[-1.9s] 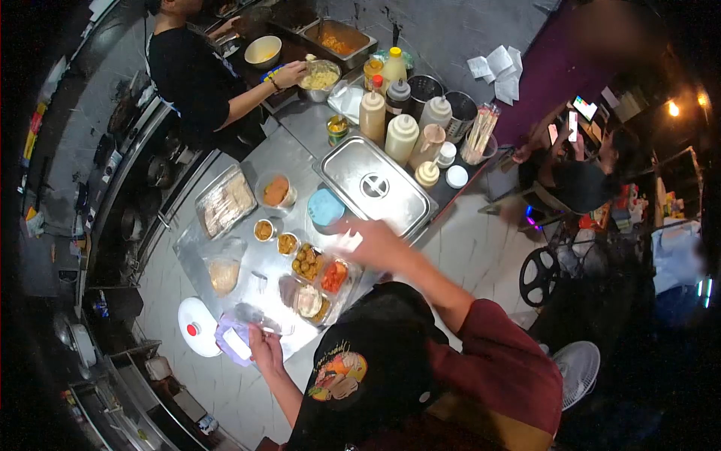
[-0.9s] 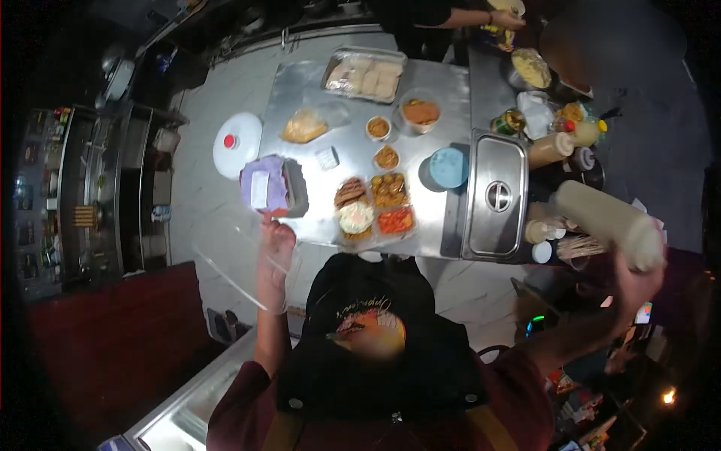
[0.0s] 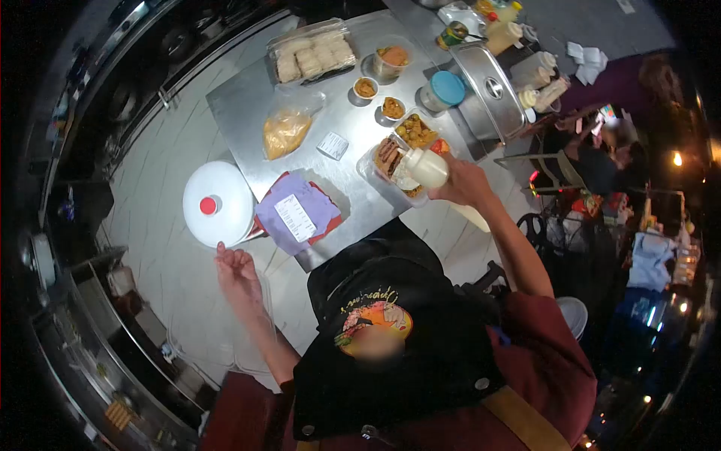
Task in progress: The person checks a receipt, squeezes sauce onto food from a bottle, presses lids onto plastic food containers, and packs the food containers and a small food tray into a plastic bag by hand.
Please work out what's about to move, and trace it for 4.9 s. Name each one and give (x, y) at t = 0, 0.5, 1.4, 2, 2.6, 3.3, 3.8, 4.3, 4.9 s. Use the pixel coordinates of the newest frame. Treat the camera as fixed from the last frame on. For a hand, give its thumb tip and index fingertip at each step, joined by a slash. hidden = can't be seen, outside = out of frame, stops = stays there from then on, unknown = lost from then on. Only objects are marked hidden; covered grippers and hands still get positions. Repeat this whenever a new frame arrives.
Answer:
large squeeze bottle of cream-white sauce: (434, 173) (427, 164) (423, 189) (436, 202) (447, 218) (445, 207) (426, 182) (420, 174) (534, 133)
clear plastic lid: (237, 302) (229, 309) (223, 303) (216, 288) (221, 268) (230, 263) (238, 258) (235, 264) (331, 202)
left hand: (215, 261)/(222, 242) (206, 269)/(214, 252) (206, 264)/(214, 248) (212, 247)/(219, 231) (226, 233)/(235, 218) (244, 223)/(247, 208) (236, 225)/(244, 212) (240, 228)/(246, 217) (333, 184)/(334, 174)
right hand: (430, 197)/(444, 161) (424, 186)/(439, 154) (421, 207)/(435, 180) (432, 219)/(446, 193) (443, 232)/(459, 210) (441, 220)/(457, 201) (429, 196)/(440, 173) (425, 191)/(434, 168) (539, 143)/(546, 110)

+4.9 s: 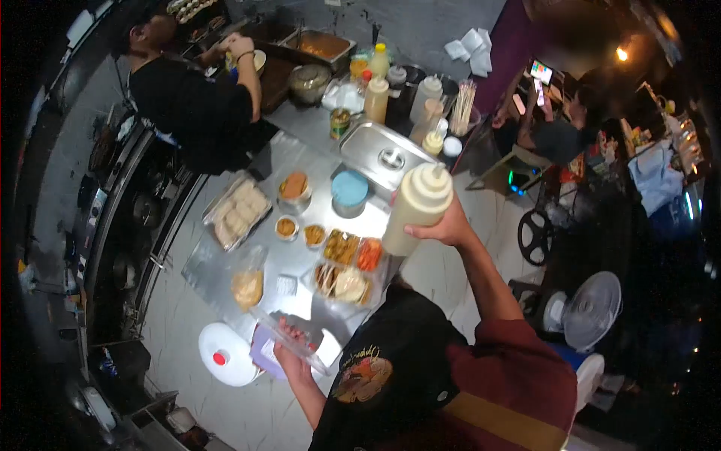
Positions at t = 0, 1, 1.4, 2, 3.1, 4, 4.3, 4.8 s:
large squeeze bottle of cream-white sauce: (417, 209) (404, 114) stops
clear plastic lid: (290, 341) (347, 265) (349, 265) (347, 267) (344, 271) (348, 269) (347, 270) (353, 267)
left hand: (284, 328)/(283, 319) (325, 315)/(324, 312) (328, 296)/(322, 297) (331, 297)/(323, 302) (350, 273)/(316, 284) (361, 269)/(324, 279) (363, 269)/(325, 278) (374, 264)/(330, 269)
right hand: (406, 234)/(408, 185) (397, 112)/(418, 93) (352, 226)/(348, 217) (344, 230)/(342, 223) (337, 260)/(315, 254) (348, 256)/(326, 243) (343, 262)/(320, 248) (349, 248)/(332, 229)

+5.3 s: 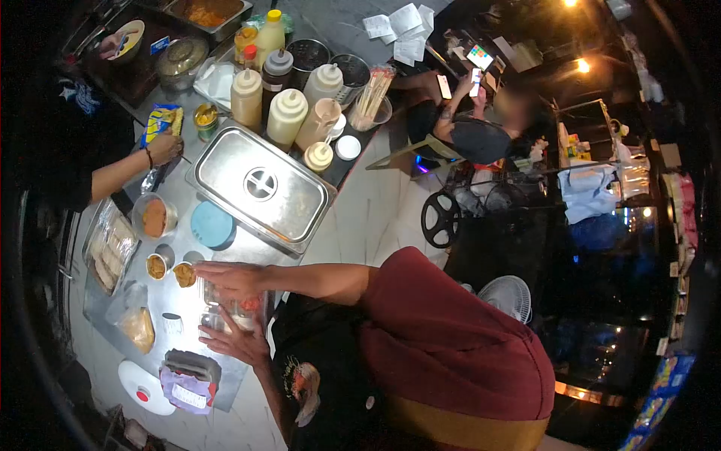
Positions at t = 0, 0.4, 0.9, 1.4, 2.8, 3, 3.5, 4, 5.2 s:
clear plastic lid: (233, 307) (232, 307) (218, 327) (222, 342) (214, 369) (215, 355) (222, 344) (237, 327) (229, 332)
clear compartment tray of food: (233, 308) (233, 308) (233, 312) (234, 314) (228, 333) (229, 322) (234, 317) (248, 309) (241, 311)
left hand: (253, 312)/(217, 306) (255, 313)/(214, 310) (227, 349)/(196, 348) (232, 431)/(232, 400) (187, 415)/(187, 413) (189, 412)/(187, 417) (213, 353)/(191, 352) (242, 357)/(230, 349) (220, 351)/(221, 345)
right hand: (220, 300)/(198, 273) (227, 305)/(202, 274) (229, 296)/(216, 275) (226, 316)/(200, 300) (229, 365)/(213, 360) (242, 358)/(223, 342) (242, 311)/(237, 291) (249, 289)/(256, 286) (201, 318)/(198, 313)

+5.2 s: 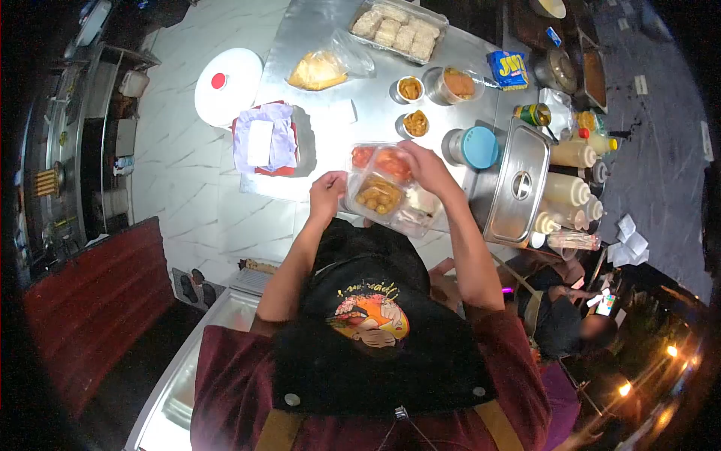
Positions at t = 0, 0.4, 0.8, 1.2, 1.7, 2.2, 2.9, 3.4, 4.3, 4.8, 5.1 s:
left hand: (343, 176)/(346, 175) (354, 180)/(349, 178) (361, 186)/(350, 178) (360, 181)/(347, 166) (381, 192)/(371, 153) (375, 196)/(369, 153) (411, 248)/(423, 214) (482, 379)/(489, 380) (477, 401)/(482, 394) (484, 415)/(485, 413) (487, 419)/(487, 416)
right hand: (401, 155)/(399, 150) (373, 147)/(373, 129) (424, 178)/(427, 175) (424, 178)/(435, 170) (398, 179)/(406, 151) (411, 180)/(430, 159) (478, 348)/(487, 346) (490, 404)/(492, 410) (506, 437)/(504, 436) (508, 431)/(504, 430) (506, 437)/(503, 437)

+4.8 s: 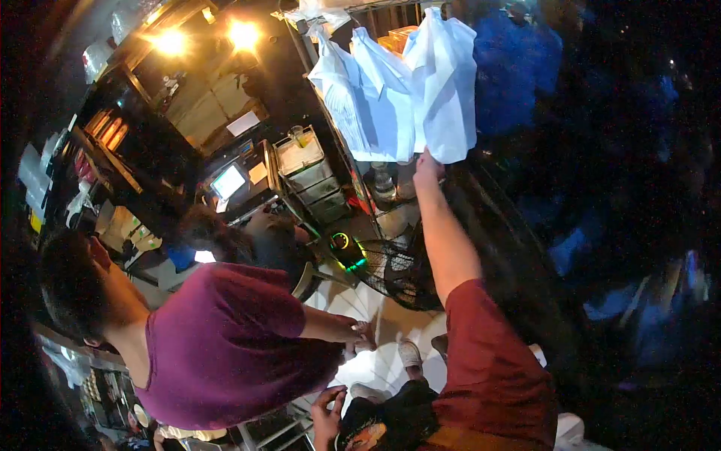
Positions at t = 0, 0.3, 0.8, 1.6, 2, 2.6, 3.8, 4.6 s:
white plastic bag: (386, 107) (386, 107) (386, 107) (321, 224) (257, 419) outside hidden hidden
left hand: (342, 395)/(342, 390) (348, 380)/(349, 375) (348, 367)/(349, 362) (315, 271)/(290, 257) (268, 404)/(262, 395) outside outside outside
right hand: (426, 144)/(433, 151) (428, 155)/(436, 154) (401, 157)/(406, 158) (326, 307)/(321, 296) (266, 387)/(231, 372) outside outside outside

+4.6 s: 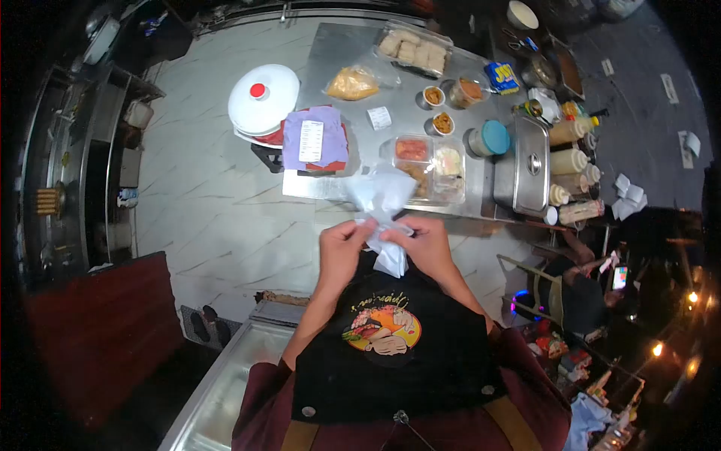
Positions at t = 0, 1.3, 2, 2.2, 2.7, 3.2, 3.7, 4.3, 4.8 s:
clear plastic lid: (429, 169) (430, 173) (472, 190) (477, 179) (474, 184) (481, 177) (470, 173) (453, 186) (442, 180)
clear compartment tray of food: (429, 171) (430, 175) (473, 192) (478, 181) (474, 186) (481, 179) (471, 175) (454, 189) (442, 182)
white plastic bag: (381, 214) (402, 220) (403, 164) (419, 130) (411, 132) (458, 87) (448, 142) (451, 183) (441, 175)
left hand: (368, 227)/(373, 230) (409, 180)/(405, 177) (426, 141)/(420, 140) (454, 125)/(444, 124) (487, 95)/(476, 96) (502, 149)/(509, 127) (504, 156)/(499, 132) (514, 158)/(507, 158) (404, 162)/(403, 161)
right hand: (387, 232)/(393, 227) (452, 169)/(452, 171) (511, 196)/(494, 185) (519, 191)/(502, 179) (502, 192)/(495, 171) (511, 179)/(497, 165) (497, 174)/(486, 161) (482, 180)/(472, 171) (484, 180)/(469, 175)

